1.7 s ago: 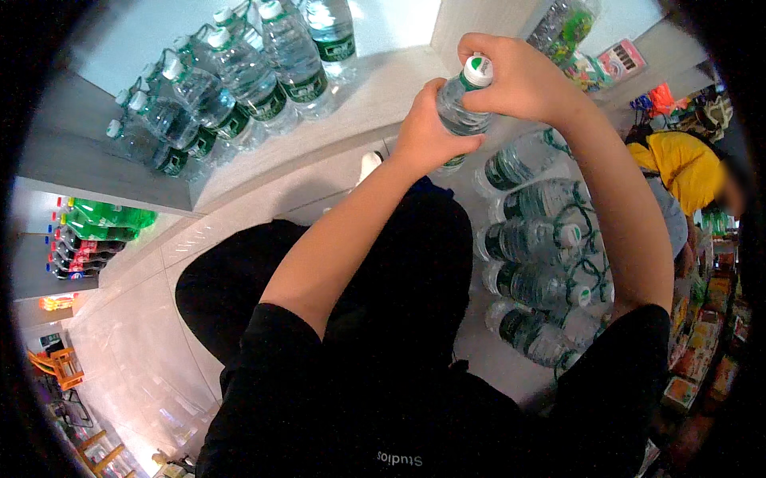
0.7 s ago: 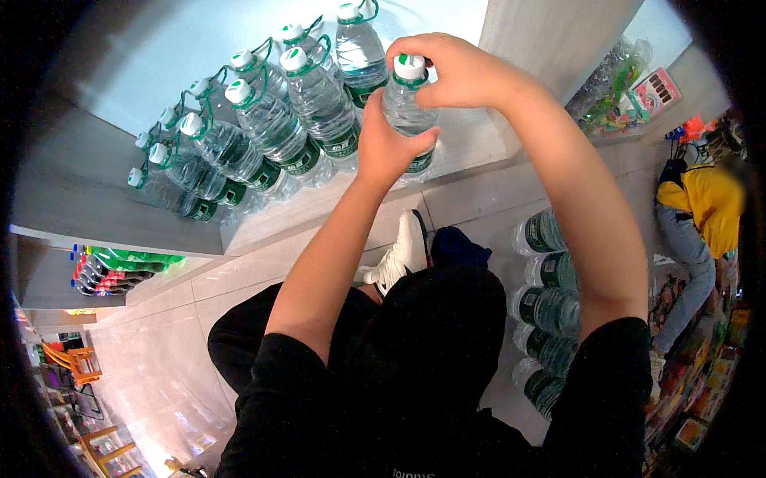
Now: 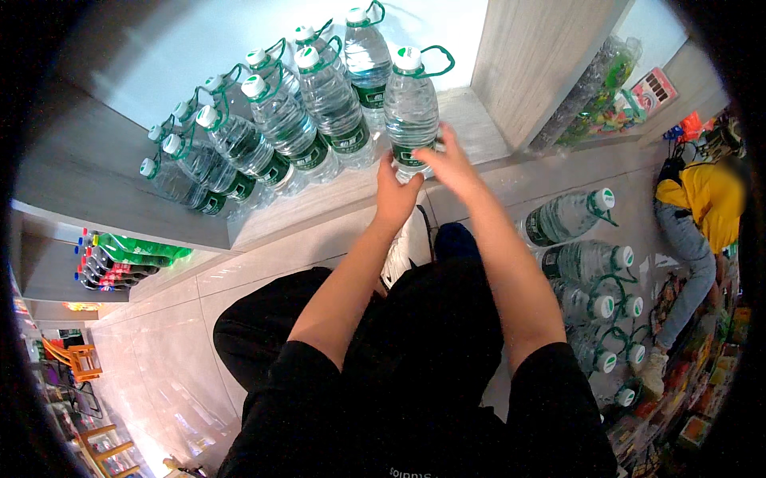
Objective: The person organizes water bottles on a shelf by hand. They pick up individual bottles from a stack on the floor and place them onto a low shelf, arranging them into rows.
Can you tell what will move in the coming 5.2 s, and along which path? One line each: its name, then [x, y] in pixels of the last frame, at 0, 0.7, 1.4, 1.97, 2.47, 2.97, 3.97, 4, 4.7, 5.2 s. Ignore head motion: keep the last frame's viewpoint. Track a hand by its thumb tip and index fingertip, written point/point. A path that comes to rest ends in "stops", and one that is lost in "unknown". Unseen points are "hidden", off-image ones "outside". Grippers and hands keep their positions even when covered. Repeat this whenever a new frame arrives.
clear water bottle with green label: [410, 114] [393, 95] [386, 89] stops
clear water bottle with green label: [565, 217] [565, 217] [565, 217] [565, 217] [565, 217] [563, 227] [536, 186] [536, 181] [466, 99] [455, 97]
left hand: [422, 175]/[389, 148] [417, 173]/[384, 147] [412, 164]/[380, 141] [418, 193]/[415, 185] [455, 202]/[457, 192] [481, 211]/[484, 202] [513, 224]/[501, 170] [515, 222]/[500, 165] [479, 142]/[441, 108] [464, 148]/[425, 111]
right hand: [417, 150]/[439, 119] [390, 140]/[413, 119] [383, 130]/[406, 110] [385, 177]/[400, 168] [514, 147]/[535, 144] [577, 196]/[596, 198] [564, 162]/[565, 140] [564, 156]/[564, 135] [481, 76]/[467, 56] [456, 72]/[451, 38]

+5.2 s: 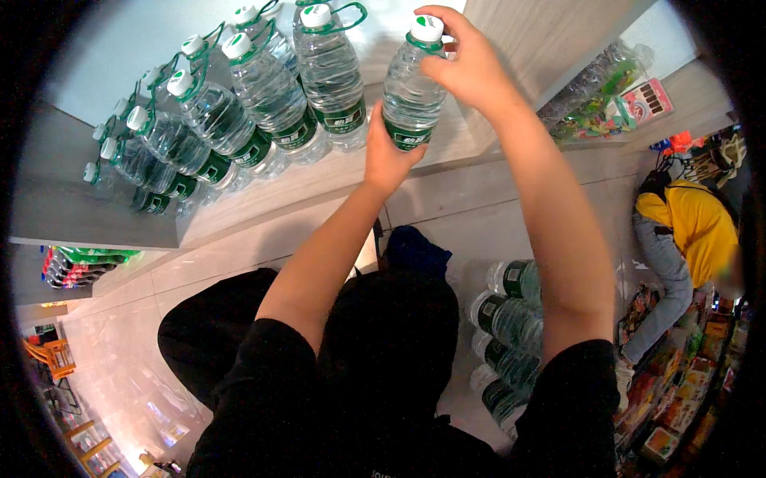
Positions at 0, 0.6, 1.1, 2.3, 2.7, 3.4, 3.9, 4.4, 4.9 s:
clear water bottle with green label: [414, 90] [418, 94] [390, 63] [378, 52] [379, 59] stops
clear water bottle with green label: [517, 280] [517, 280] [517, 280] [517, 280] [517, 280] [517, 280] [513, 325] [518, 309] [511, 226]
left hand: [425, 146]/[384, 101] [426, 176]/[390, 143] [412, 156]/[377, 126] [421, 133]/[410, 118] [439, 193]/[449, 181] [506, 299]/[520, 284] [505, 311]/[517, 283] [500, 335]/[529, 284] [504, 280]/[493, 205]
right hand: [418, 60]/[418, 19] [400, 140]/[435, 107] [381, 109]/[410, 79] [371, 95]/[395, 77] [440, 136]/[441, 125] [580, 309]/[589, 270] [557, 344]/[552, 316] [524, 327]/[541, 295] [533, 224]/[560, 171]

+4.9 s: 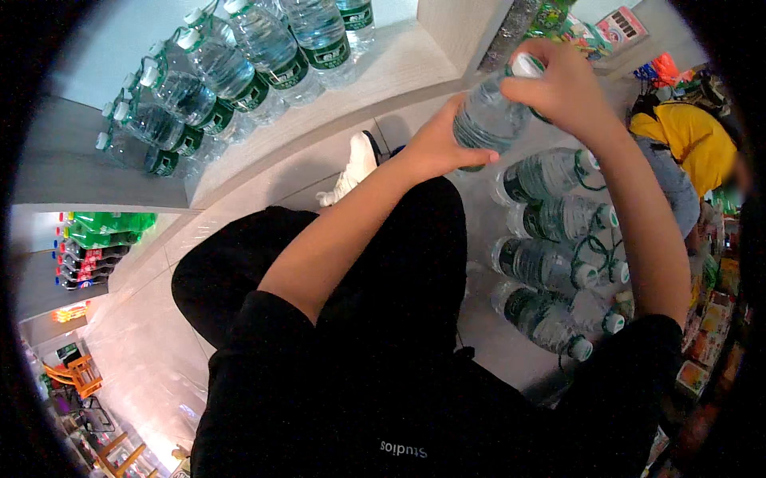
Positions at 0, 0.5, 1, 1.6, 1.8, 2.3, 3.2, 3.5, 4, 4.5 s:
clear water bottle with green label: [493, 116] [415, 35] [392, 22] [394, 30] [394, 31] [369, 19] [363, 7] stops
left hand: [497, 161]/[474, 103] [435, 76]/[397, 41] [416, 54]/[380, 31] [404, 95]/[369, 68] [408, 110]/[372, 77] [399, 96]/[358, 65] [389, 87]/[365, 65] [376, 125]/[385, 122] [288, 163]/[338, 215] [297, 165]/[341, 176]
right hand: [503, 88]/[519, 51] [411, 4]/outside outside [396, 52]/[418, 21] [389, 69]/[413, 36] [373, 56]/[388, 23] [371, 50]/[384, 19] [386, 58]/[411, 34] [413, 119]/[408, 89] [564, 174]/[578, 148]

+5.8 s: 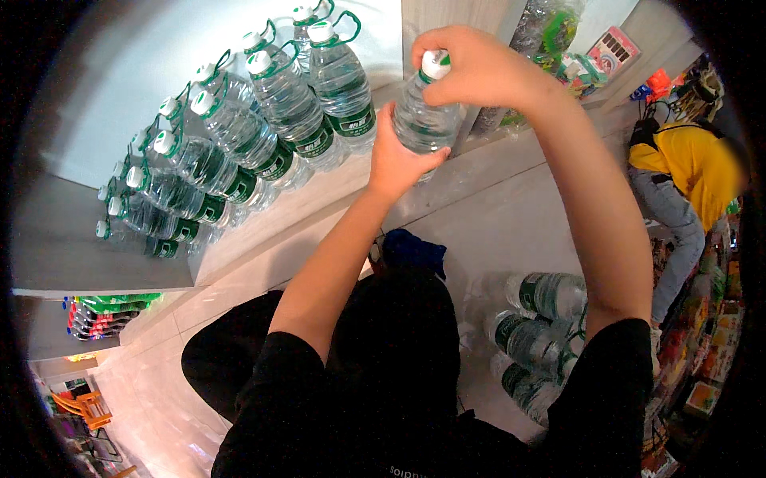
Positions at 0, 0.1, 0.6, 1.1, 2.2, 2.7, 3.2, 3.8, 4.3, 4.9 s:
clear water bottle with green label: [427, 114] [420, 105] [410, 86] [412, 93] [375, 58] [370, 56] [382, 63] stops
clear water bottle with green label: [551, 294] [551, 294] [551, 294] [551, 294] [551, 294] [551, 294] [551, 294] [551, 294] [548, 301] [535, 273]
left hand: [445, 149]/[393, 104] [442, 139]/[392, 98] [437, 115]/[380, 83] [413, 157]/[381, 128] [412, 135]/[393, 117] [406, 128]/[405, 120] [410, 174]/[415, 165] [400, 218]/[413, 213] [417, 235]/[426, 229] [419, 241]/[429, 229]
right hand: [435, 89]/[429, 66] [432, 85]/[421, 65] [418, 59]/[399, 37] [442, 120]/[466, 103] [379, 107]/[400, 87] [374, 99]/[395, 78] [385, 135]/[391, 127] [546, 211]/[552, 185] [577, 298]/[600, 277] [561, 256]/[566, 226]

